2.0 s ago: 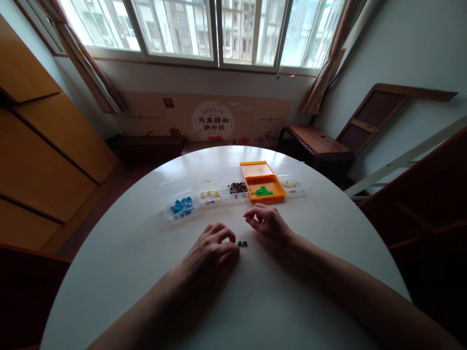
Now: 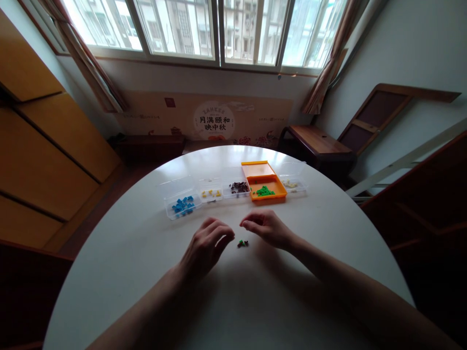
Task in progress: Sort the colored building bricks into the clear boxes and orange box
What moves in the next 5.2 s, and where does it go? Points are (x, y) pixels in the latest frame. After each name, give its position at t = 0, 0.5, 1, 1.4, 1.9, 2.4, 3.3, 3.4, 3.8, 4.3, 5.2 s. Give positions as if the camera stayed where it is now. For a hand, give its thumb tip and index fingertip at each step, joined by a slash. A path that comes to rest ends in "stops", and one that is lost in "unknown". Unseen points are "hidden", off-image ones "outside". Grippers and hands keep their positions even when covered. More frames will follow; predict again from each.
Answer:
long brown brick: hidden (233, 236) (243, 178) hidden hidden hidden hidden hidden hidden hidden hidden
small green brick: (241, 242) (241, 242) (241, 242) (241, 242) (238, 235) (235, 212) hidden hidden hidden hidden hidden
small green brick: hidden hidden hidden hidden (241, 242) (241, 242) (236, 234) (236, 233) (234, 229) (258, 194) hidden
left hand: (232, 237)/(233, 239) (233, 238)/(229, 242) (234, 242)/(233, 243) (237, 244)/(242, 243) (233, 234)/(235, 238) (229, 232)/(231, 228) (237, 242)/(238, 247) (236, 240)/(236, 245) (231, 232)/(234, 234) (240, 245)/(241, 242) (239, 244)/(242, 247)
right hand: (243, 226)/(241, 230) (237, 235)/(234, 238) (244, 180)/(242, 178) (248, 206)/(245, 205) (240, 225)/(241, 231) (239, 214)/(237, 215) (248, 215)/(243, 214) (245, 219)/(241, 218) (236, 232)/(233, 237) (260, 197)/(257, 196) (263, 201)/(260, 199)

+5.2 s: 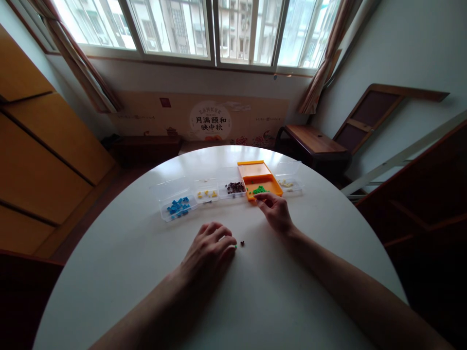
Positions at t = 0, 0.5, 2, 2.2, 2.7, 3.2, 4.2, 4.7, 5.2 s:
small brown brick: (242, 243) (242, 243) hidden hidden (228, 234) (238, 191) hidden hidden hidden
left hand: (232, 245)/(235, 248) (229, 239)/(233, 243) (234, 246)/(239, 249) (229, 241)/(235, 244) (224, 235)/(225, 237) (223, 235)/(223, 236) (221, 234)/(222, 235) (193, 213)/(189, 203) (158, 197)/(129, 184)
right hand: (257, 201)/(254, 199) (237, 231)/(233, 231) (258, 199)/(255, 199) (242, 221)/(238, 222) (228, 237)/(226, 240) (237, 191)/(237, 192) (252, 207)/(253, 208) (275, 183)/(277, 178) (300, 166)/(308, 155)

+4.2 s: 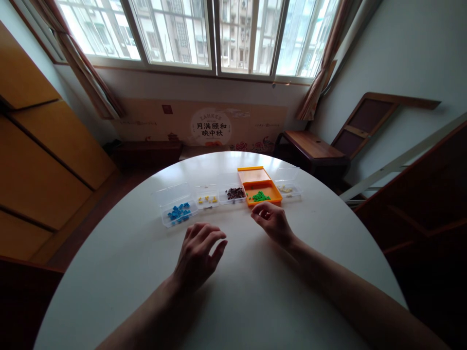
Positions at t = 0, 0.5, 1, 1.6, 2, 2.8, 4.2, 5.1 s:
orange box: (261, 192) (261, 192) (261, 192) (261, 192) (261, 192) (261, 192) (266, 188) (273, 190)
clear box for pale yellow bricks: (289, 192) (289, 192) (289, 192) (289, 192) (289, 192) (294, 189) hidden (301, 189)
left hand: (224, 241)/(225, 241) (197, 220)/(194, 210) (164, 205)/(138, 193) (190, 210)/(174, 192) (199, 214)/(178, 183) (192, 219)/(190, 205) (211, 205)/(214, 199) (236, 199)/(241, 186)
right hand: (252, 214)/(253, 215) (275, 191)/(276, 186) (298, 174)/(305, 164) (295, 172)/(303, 154) (291, 192)/(290, 171) (294, 206)/(292, 190) (267, 178)/(274, 161) (274, 213)/(269, 198)

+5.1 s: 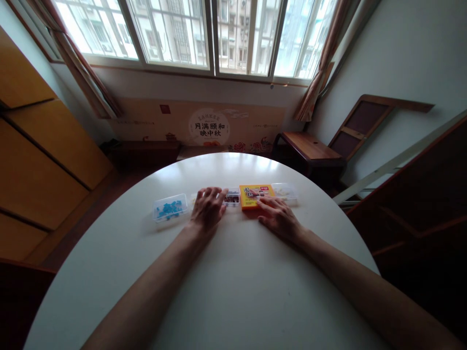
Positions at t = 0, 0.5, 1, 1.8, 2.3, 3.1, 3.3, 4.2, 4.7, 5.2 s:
clear box of blue bricks: (170, 209) (170, 209) (174, 206) (201, 196) (228, 186) (259, 179) (263, 182) (261, 179) (262, 182) (276, 182)
small clear box of yellow bricks: (198, 201) (198, 201) (198, 201) (209, 201) (234, 192) (264, 186) (266, 189) (264, 187) hidden hidden
clear box of brown bricks: (230, 197) (231, 198) (231, 198) (231, 198) (235, 200) (265, 193) (265, 196) (263, 193) (265, 195) (278, 194)
orange box: (257, 196) (267, 197) (267, 197) (267, 197) (267, 197) (267, 197) (267, 197) (267, 197) (271, 197) (281, 196)
clear box for pale yellow bricks: (285, 193) (285, 193) (285, 193) (285, 193) (285, 193) (289, 191) (287, 190) (293, 165) (267, 172) (283, 172)
left hand: (223, 204)/(228, 191) (223, 211)/(227, 195) (181, 211)/(174, 194) (207, 205)/(204, 188) (230, 198)/(226, 181) (257, 198)/(255, 174) (261, 200)/(259, 175) (256, 184)/(240, 176) unknown
right hand: (260, 217)/(256, 203) (261, 220)/(258, 203) (261, 219)/(261, 202) (264, 218)/(264, 200) (266, 217)/(265, 199) (285, 199)/(283, 191) (288, 199)/(289, 186) (288, 170)/(297, 161) (264, 180)/(269, 162) (281, 179)/(288, 165)

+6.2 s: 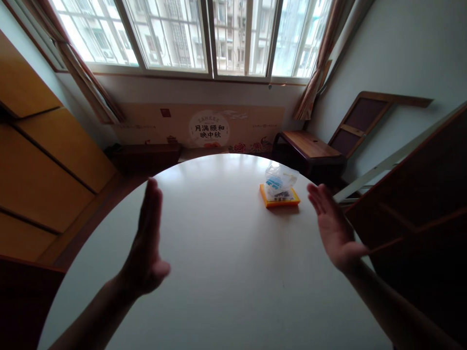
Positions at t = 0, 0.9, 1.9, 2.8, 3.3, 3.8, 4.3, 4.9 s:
clear box for pale yellow bricks: (282, 176) (282, 176) (219, 227) (219, 236) (224, 232) (206, 249) (211, 218) (222, 222)
bunch of pale yellow bricks: hidden hidden (218, 225) hidden hidden (198, 241) (204, 214) (213, 219)
left hand: (168, 272)/(166, 193) (218, 327)/(226, 261) (219, 239)/(219, 212) (215, 248)/(223, 228) (216, 240)/(221, 231) (189, 209)/(194, 217) (212, 230)/(200, 206) (211, 239)/(221, 230)
right hand: (354, 246)/(319, 186) (268, 295)/(257, 255) (223, 243)/(223, 212) (221, 255)/(221, 222) (221, 249)/(221, 220) (217, 265)/(216, 215) (223, 221)/(223, 210) (218, 212)/(214, 211)

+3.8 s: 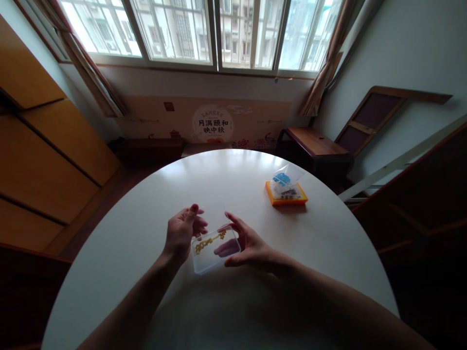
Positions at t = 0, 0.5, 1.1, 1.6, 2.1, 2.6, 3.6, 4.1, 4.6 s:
clear box of blue bricks: (285, 178) (285, 178) (285, 178) (285, 178) (285, 178) (285, 178) (281, 177) (211, 223) (224, 232)
clear box for pale yellow bricks: (216, 249) (221, 215) (234, 220) (180, 199) (163, 200) (168, 201) (161, 204) (156, 203) (156, 203)
bunch of pale yellow bricks: (209, 241) (216, 211) (224, 217) (230, 221) hidden hidden (155, 228) stops
left hand: (197, 205)/(201, 213) (222, 228)/(208, 202) (221, 238)/(234, 229) (194, 213)/(162, 190) (165, 208)/(156, 204) (164, 208)/(160, 202) (172, 209)/(167, 202) (204, 233)/(201, 207) (208, 245)/(216, 226)
right hand: (229, 268)/(226, 212) (234, 219)/(234, 207) (227, 208)/(223, 208) (233, 206)/(229, 210) (175, 209)/(183, 214) (163, 231)/(162, 227) (264, 186)/(281, 163) (200, 245)/(199, 202) (211, 249)/(214, 211)

